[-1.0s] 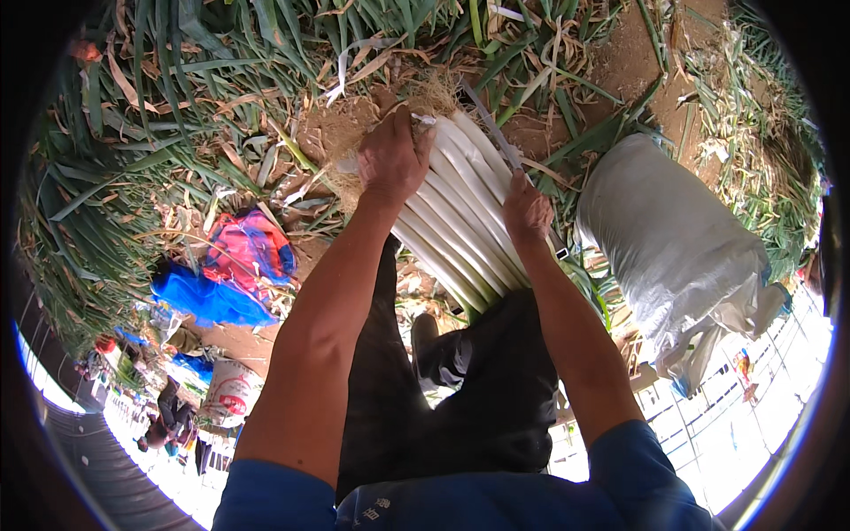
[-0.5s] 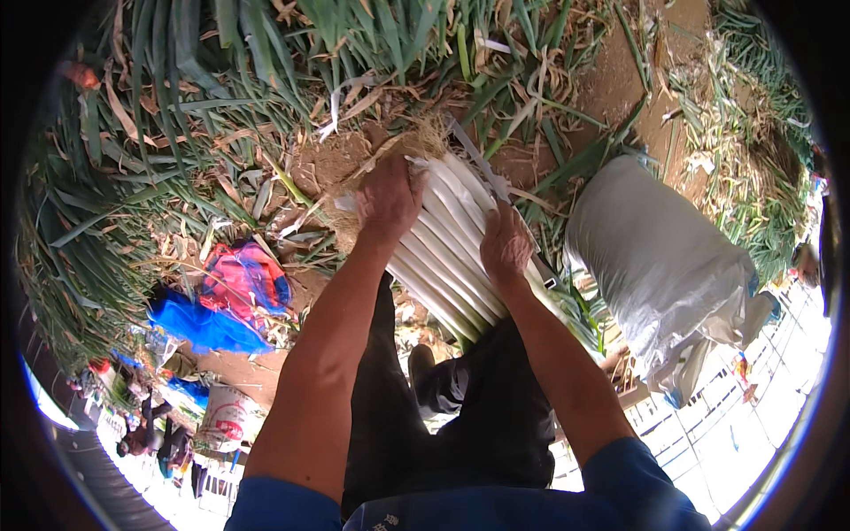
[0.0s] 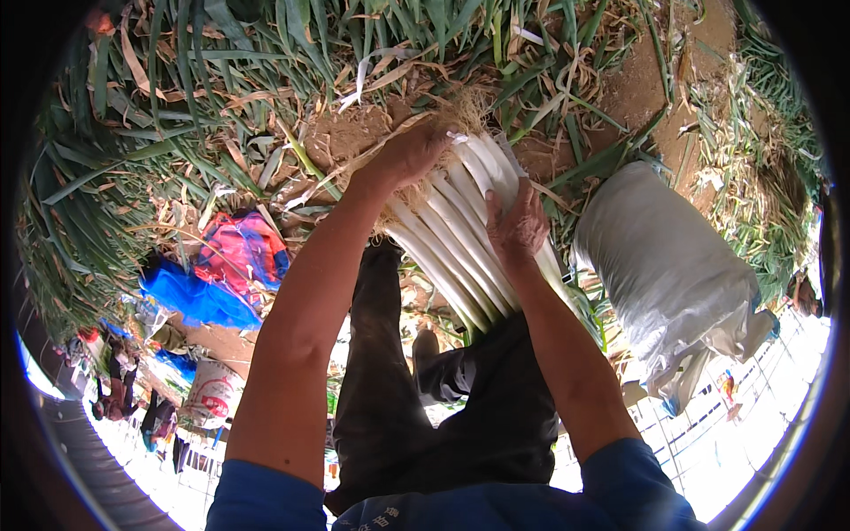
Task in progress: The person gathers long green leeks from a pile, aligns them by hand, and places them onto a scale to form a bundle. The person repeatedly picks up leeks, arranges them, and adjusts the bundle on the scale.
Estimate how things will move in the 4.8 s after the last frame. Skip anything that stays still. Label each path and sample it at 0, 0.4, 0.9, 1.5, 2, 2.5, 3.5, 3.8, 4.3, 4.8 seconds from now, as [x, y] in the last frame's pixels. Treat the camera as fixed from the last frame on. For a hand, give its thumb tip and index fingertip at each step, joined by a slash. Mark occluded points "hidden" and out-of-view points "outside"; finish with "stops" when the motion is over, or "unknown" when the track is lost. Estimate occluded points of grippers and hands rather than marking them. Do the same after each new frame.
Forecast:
bundle of long white-stemmed leeks: [471, 239] [471, 237] [476, 239] [472, 240] [487, 232] [475, 239] [496, 262] [506, 264] [497, 246] [477, 224]
left hand: [456, 120]/[446, 126] [472, 127]/[459, 129] [481, 142]/[449, 131] [428, 164]/[391, 136] [428, 162]/[399, 146] [425, 158]/[400, 147] [461, 208]/[466, 177] [455, 207]/[457, 176] [458, 216]/[462, 183] [400, 136]/[401, 127]

